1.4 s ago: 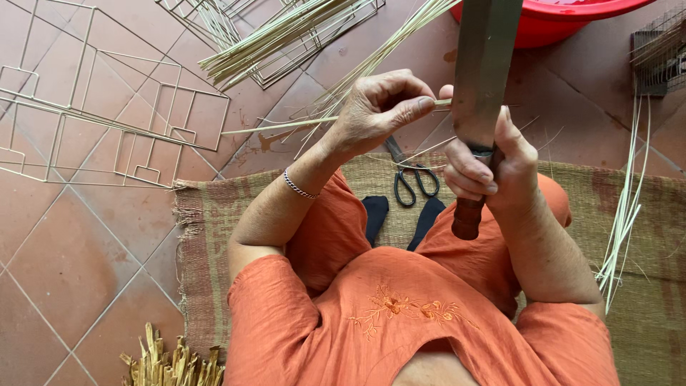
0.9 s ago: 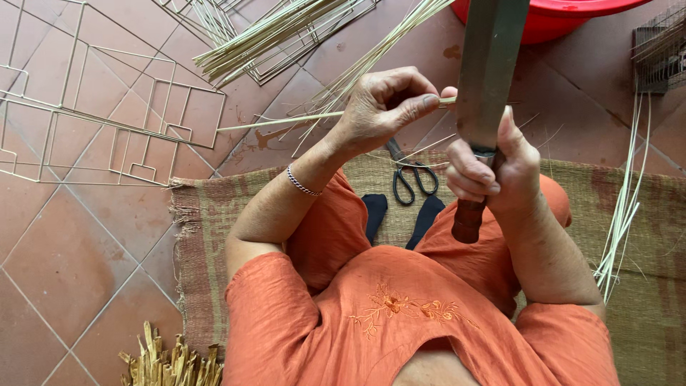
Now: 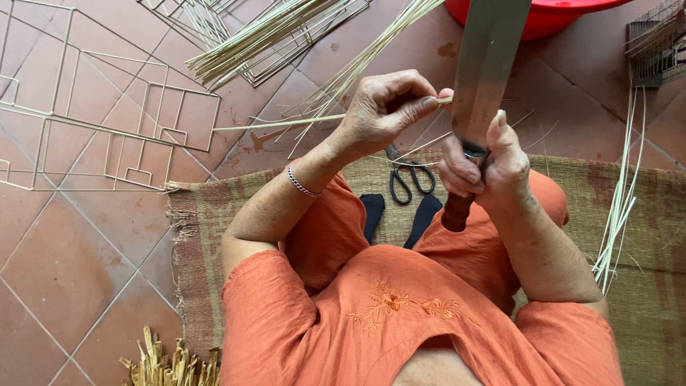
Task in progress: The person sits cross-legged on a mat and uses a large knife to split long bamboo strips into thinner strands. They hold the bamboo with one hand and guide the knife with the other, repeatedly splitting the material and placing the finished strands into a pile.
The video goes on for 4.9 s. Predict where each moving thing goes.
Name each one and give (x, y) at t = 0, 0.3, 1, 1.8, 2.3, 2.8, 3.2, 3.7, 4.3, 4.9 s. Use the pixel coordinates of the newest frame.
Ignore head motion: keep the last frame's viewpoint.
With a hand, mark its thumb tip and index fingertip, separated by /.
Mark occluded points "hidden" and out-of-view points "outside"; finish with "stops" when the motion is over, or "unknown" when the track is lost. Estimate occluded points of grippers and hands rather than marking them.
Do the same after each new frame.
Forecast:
large knife with wooden handle: (479, 94) (476, 93) (458, 94) (496, 91) (522, 85) (493, 90) (454, 100) (465, 102) (517, 90) (481, 95)
long bamboo strip: (334, 117) (335, 119) (350, 123) (418, 103) (459, 84) (464, 89) (484, 84) (488, 92) (490, 77) (532, 73)
left hand: (439, 107)/(438, 104) (440, 107)/(442, 103) (432, 102)/(419, 110) (417, 108)/(408, 120) (404, 95)/(398, 111) (412, 100)/(407, 109) (434, 96)/(427, 111) (420, 104)/(413, 114) (404, 91)/(399, 102) (455, 93)/(450, 92)
right hand: (510, 110)/(444, 96) (507, 107)/(442, 97) (483, 105)/(433, 106) (526, 91)/(454, 86) (548, 83)/(481, 79) (527, 90)/(460, 86) (481, 99)/(431, 108) (497, 97)/(440, 97) (549, 85)/(482, 78) (504, 93)/(472, 100)

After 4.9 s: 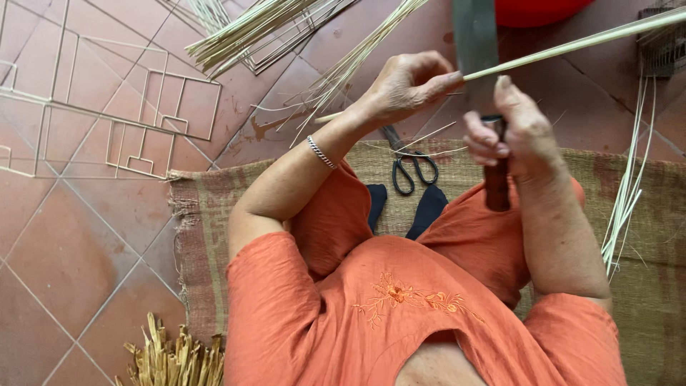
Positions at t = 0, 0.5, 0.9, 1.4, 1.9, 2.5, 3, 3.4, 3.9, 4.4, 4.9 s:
large knife with wooden handle: (482, 80) (475, 76) (479, 47) (504, 44) (623, 40) (674, 68) outside (632, 89) (603, 97) outside outside
long bamboo strip: (536, 56) (502, 41) (449, 75) (467, 54) (449, 77) (421, 62) (436, 59) (434, 60) (438, 44) (408, 11) (409, 27)
left hand: (456, 79)/(451, 78) (480, 124)/(484, 113) (439, 69)/(432, 51) (447, 60)/(444, 62) (432, 83)/(427, 82) (406, 71)/(407, 64) (420, 63)/(427, 62) (421, 65)/(425, 64) (426, 50)/(430, 49) (404, 14)/(403, 16) (385, 29)/(391, 26)
right hand: (506, 77)/(473, 86) (486, 79)/(481, 99) (483, 77)/(504, 47) (503, 63)/(541, 35) (608, 49)/(646, 33) outside outside (603, 88)/(601, 98) (582, 100)/(585, 112) outside outside

